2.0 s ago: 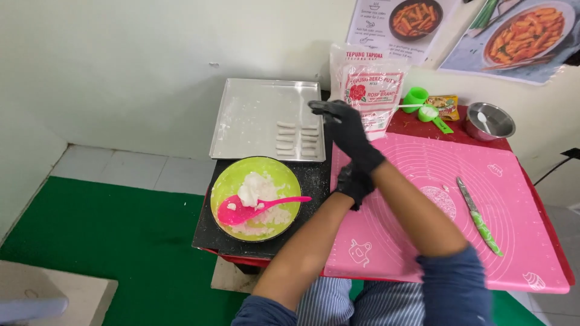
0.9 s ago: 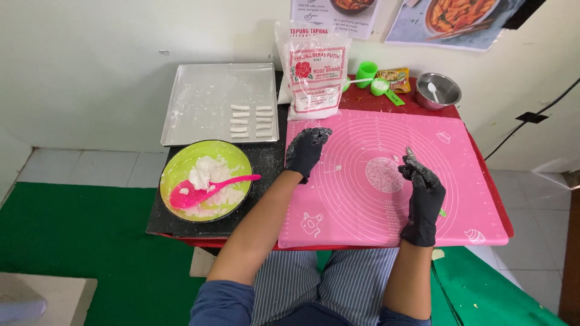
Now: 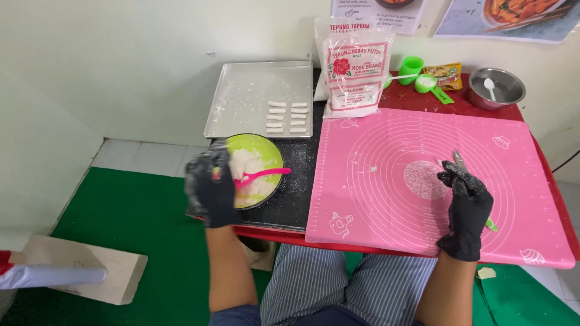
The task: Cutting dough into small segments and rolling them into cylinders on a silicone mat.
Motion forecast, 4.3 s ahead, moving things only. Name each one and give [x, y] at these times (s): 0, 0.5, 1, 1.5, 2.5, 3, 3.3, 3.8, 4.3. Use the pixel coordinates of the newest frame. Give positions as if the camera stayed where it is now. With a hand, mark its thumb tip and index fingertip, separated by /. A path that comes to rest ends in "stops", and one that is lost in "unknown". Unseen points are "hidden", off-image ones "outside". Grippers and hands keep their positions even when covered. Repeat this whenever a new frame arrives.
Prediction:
lump of white dough: [240, 164] [240, 164] [240, 164] [236, 162] [263, 170] [337, 129] [344, 129] [335, 131] [332, 130]
knife with green handle: [473, 190] [473, 190] [473, 190] [473, 190] [473, 190] [473, 190] [473, 190] [467, 185] [399, 201]
left hand: [227, 151]/[229, 154] [217, 173]/[222, 160] [224, 169]/[217, 169] [248, 168]/[227, 157] [266, 155]/[279, 151] [329, 93]/[353, 112] [341, 101]/[356, 107] [327, 103]/[341, 104] [324, 111]/[341, 110]
right hand: [456, 183]/[448, 167] [451, 181]/[441, 171] [449, 182]/[441, 172] [447, 183]/[438, 172] [448, 180]/[449, 168] [490, 162]/[487, 138] [483, 172]/[489, 169] [473, 205]/[483, 190] [413, 221]/[417, 211]

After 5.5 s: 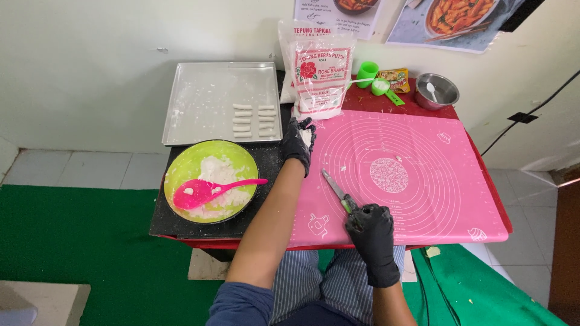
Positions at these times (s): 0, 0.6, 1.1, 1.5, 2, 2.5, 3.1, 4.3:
knife with green handle: [343, 198] [332, 192] [329, 185] [344, 181] [351, 196] [356, 194] [357, 197] [377, 177]
right hand: [351, 220]/[356, 219] [333, 211]/[337, 210] [333, 201]/[334, 195] [346, 198]/[351, 196] [361, 214]/[361, 209] [363, 213]/[369, 214] [370, 217]/[375, 214] [383, 194]/[390, 194]

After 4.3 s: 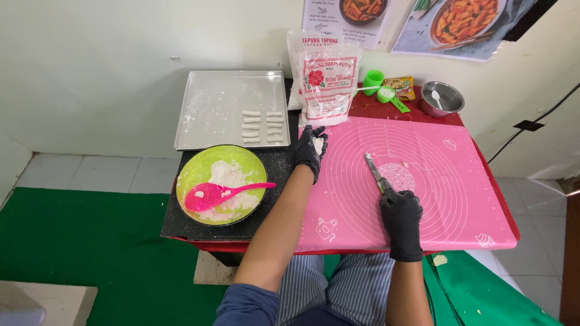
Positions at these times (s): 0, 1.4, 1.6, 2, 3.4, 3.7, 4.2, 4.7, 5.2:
lump of white dough: [318, 145] [323, 139] [324, 140] [329, 140] [330, 139] [341, 131] [339, 133] [337, 141] [340, 143]
knife with green handle: [381, 181] [384, 172] [352, 171] [346, 168] [354, 159] [362, 161] [359, 161] [359, 163] [370, 169]
left hand: [312, 125]/[324, 126] [309, 120]/[329, 120] [304, 121]/[331, 118] [310, 120]/[340, 118] [318, 115]/[347, 116] [355, 132]/[349, 114] [355, 128]/[352, 115] [341, 121]/[345, 112] [334, 120]/[354, 120]
right hand: [387, 198]/[394, 198] [391, 195]/[399, 191] [360, 188]/[363, 182] [361, 179]/[357, 171] [370, 171]/[366, 169] [375, 172]/[369, 170] [373, 171]/[368, 169] [375, 175]/[368, 173] [370, 172]/[372, 161]

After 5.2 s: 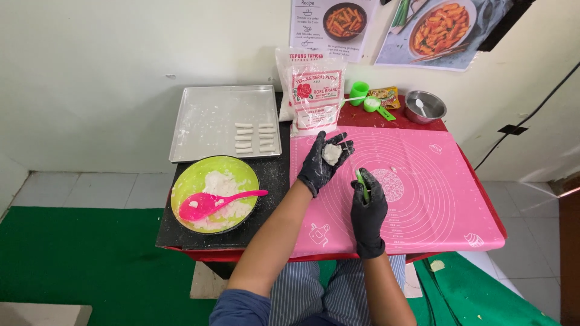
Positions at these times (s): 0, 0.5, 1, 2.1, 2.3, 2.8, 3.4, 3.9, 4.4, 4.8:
lump of white dough: [332, 154] [325, 154] [309, 154] hidden hidden [304, 149] [310, 152] [311, 152] hidden hidden
knife with green handle: [361, 178] [338, 170] [353, 175] [414, 193] [412, 192] [416, 193] [412, 196] [406, 194] [379, 196] [373, 197]
left hand: [324, 132]/[344, 131] [309, 130]/[339, 128] [302, 131]/[316, 130] [302, 129]/[301, 148] [304, 130]/[301, 151] [301, 132]/[309, 143] [308, 135]/[317, 142] [311, 136]/[322, 143] [334, 141]/[340, 150] [352, 169]/[348, 167]
right hand: [361, 181]/[362, 170] [342, 191]/[345, 183] [355, 192]/[356, 178] [416, 203]/[423, 199] [413, 203]/[421, 199] [422, 203]/[428, 197] [417, 204]/[421, 195] [407, 204]/[416, 198] [378, 205]/[386, 195] [370, 206]/[380, 202]

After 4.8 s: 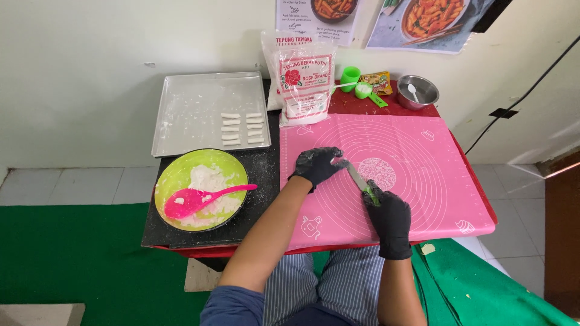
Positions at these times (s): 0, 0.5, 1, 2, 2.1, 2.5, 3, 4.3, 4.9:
lump of white dough: hidden hidden [327, 146] [304, 147] [306, 148] [317, 150] [318, 154] hidden [333, 146]
knife with green handle: [365, 187] [364, 188] [364, 187] [363, 189] [364, 189] [371, 168] [380, 171] stops
left hand: [343, 160]/[339, 157] [345, 165]/[343, 159] [344, 143]/[339, 142] [301, 124]/[308, 134] [303, 127]/[309, 134] [317, 132]/[326, 139] [314, 130]/[329, 143] [300, 122]/[297, 146] [335, 142]/[327, 135]
right hand: [363, 197]/[372, 193] [363, 197]/[369, 186] [362, 198]/[370, 188] [362, 198]/[370, 189] [363, 196]/[371, 188] [376, 174]/[383, 162] [336, 130]/[334, 132] [340, 129]/[320, 134] [336, 128]/[320, 127]

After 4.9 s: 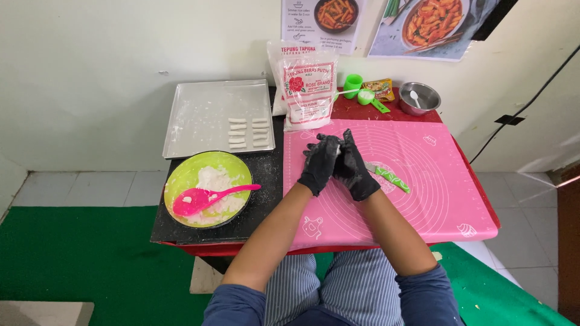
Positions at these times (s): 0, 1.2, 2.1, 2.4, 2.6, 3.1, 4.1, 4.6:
lump of white dough: [336, 150] [355, 148] [339, 141] [333, 139] [313, 144] [307, 152] [318, 149] [314, 152]
left hand: [339, 146]/[331, 139] [307, 129]/[311, 117] [294, 127]/[337, 123] [295, 126]/[333, 125] [296, 129]/[320, 128] [297, 125]/[306, 141] [319, 129]/[326, 121] [318, 128]/[325, 122]
right hand: [339, 132]/[324, 131] [369, 124]/[359, 145] [360, 126]/[354, 151] [351, 125]/[337, 127] [345, 131]/[323, 124] [375, 129]/[338, 118] [374, 128]/[344, 130] [372, 127]/[340, 130]

